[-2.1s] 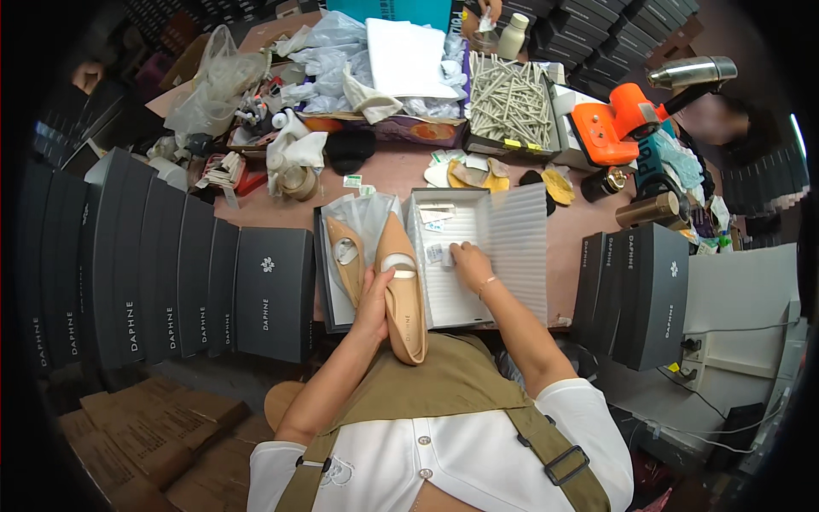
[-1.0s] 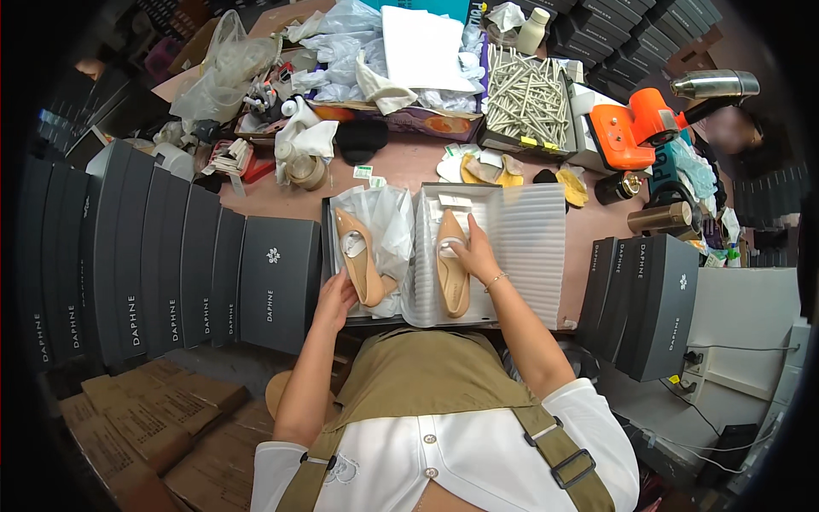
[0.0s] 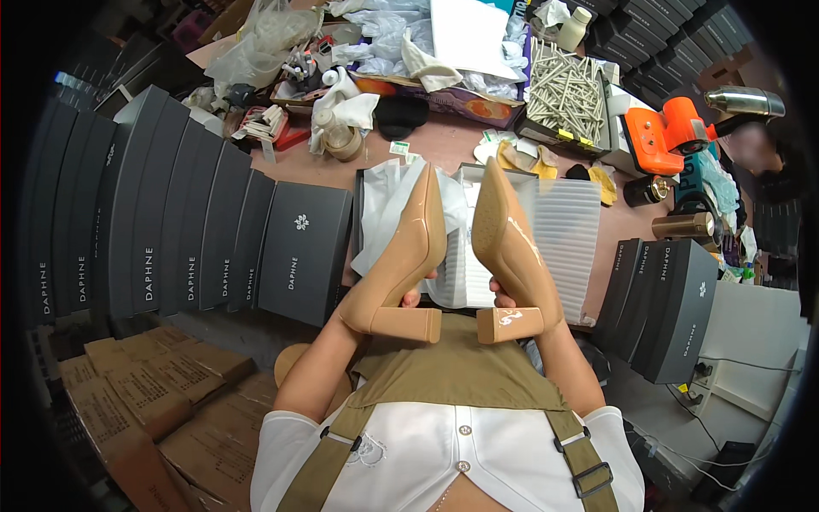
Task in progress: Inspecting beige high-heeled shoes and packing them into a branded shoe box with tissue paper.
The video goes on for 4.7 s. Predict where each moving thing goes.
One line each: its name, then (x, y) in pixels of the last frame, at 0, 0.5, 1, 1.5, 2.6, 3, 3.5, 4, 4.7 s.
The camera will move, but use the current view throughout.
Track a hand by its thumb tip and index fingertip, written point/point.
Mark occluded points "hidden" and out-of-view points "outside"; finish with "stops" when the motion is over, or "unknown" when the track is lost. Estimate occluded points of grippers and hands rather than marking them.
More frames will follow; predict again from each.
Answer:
beige high-heeled shoe: (514, 253) (501, 266) (526, 253) (509, 235) stops
beige high-heeled shoe: (402, 260) (432, 271) (431, 268) (446, 235) (562, 276) (496, 359) (487, 315) (457, 266) (377, 232)
white fabric shoe bag: (388, 212) (388, 212) (388, 212) (388, 212) (397, 132) (425, 239) (480, 295) (458, 263) (372, 221)
left hand: (396, 264)/(432, 273) (428, 287)/(459, 300) (433, 278)/(457, 283) (461, 266)/(445, 234) (376, 161)/(372, 153) (417, 261)/(447, 245) (444, 338)/(473, 323) (459, 343)/(481, 337) (350, 265)/(369, 261)
right hand: (528, 256)/(495, 260) (497, 287)/(478, 270) (525, 272)/(508, 261) (459, 295)/(467, 244) (598, 322)/(562, 297) (542, 406)/(507, 349) (500, 333)/(493, 297) (460, 304)/(461, 280) (365, 293)/(368, 251)

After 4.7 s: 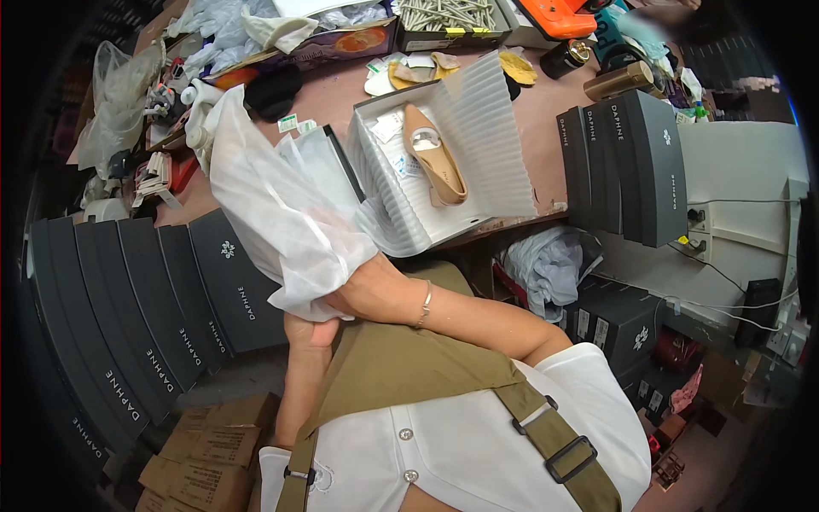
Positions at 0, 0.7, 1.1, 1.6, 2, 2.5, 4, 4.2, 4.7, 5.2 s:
beige high-heeled shoe: (433, 155) (429, 155) (294, 174) (446, 161) (477, 154) (467, 214) (533, 149) (539, 141) stops
beige high-heeled shoe: (292, 224) (547, 142) (408, 177) (416, 177) (416, 177) (416, 177) (416, 177) (416, 177) (416, 177) hidden
white fabric shoe bag: (284, 215) (546, 131) (411, 180) (417, 178) (417, 178) (417, 178) (417, 178) (417, 178) (417, 178) hidden
white fabric shoe bag: (324, 169) (324, 169) (324, 169) (314, 203) (336, 126) (422, 209) (534, 153) (539, 141) stops
ribbed white wrapping sheet: (475, 146) (475, 146) (475, 146) (475, 146) (475, 146) (475, 146) (475, 146) (466, 133) (454, 142) (445, 150)
left hand: (287, 270)/(305, 254) (428, 183)/(421, 162) (291, 226)/(283, 187) (284, 146)/(257, 134) (313, 130)/(304, 135) (345, 227)/(364, 203) (373, 246)/(394, 261) (391, 236)/(401, 243) (422, 256)/(426, 232) (440, 203)/(407, 177)
right hand: (313, 292)/(292, 249) (548, 163)/(548, 142) (420, 202)/(421, 157) (477, 219)/(466, 186) (550, 192)/(496, 171) (521, 217)/(472, 211) (532, 179)/(536, 173) (460, 192)/(450, 154) (412, 204)/(412, 176) (507, 164)/(503, 152)

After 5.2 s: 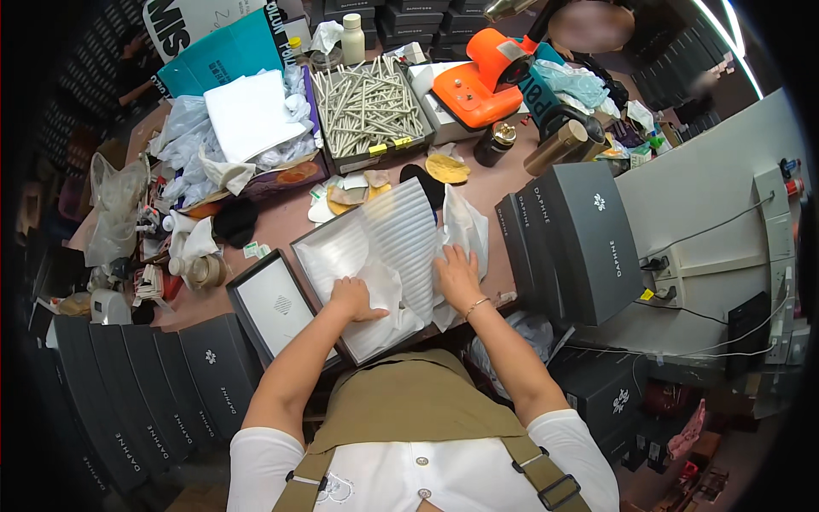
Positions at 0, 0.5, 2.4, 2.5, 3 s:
beige high-heeled shoe: (461, 246) (502, 250) hidden hidden hidden
white fabric shoe bag: (461, 246) (502, 250) hidden hidden hidden
ribbed white wrapping sheet: (384, 266) (383, 265) (348, 304) (356, 298) (356, 296)
left hand: (386, 315)/(358, 291) (355, 279)/(354, 268) (320, 333)/(313, 327) (333, 335)/(326, 334) (330, 332)/(311, 306)
right hand: (445, 269)/(440, 259) (522, 211)/(522, 211) (366, 334)/(351, 301) (382, 339)/(361, 308) (370, 345)/(361, 311)

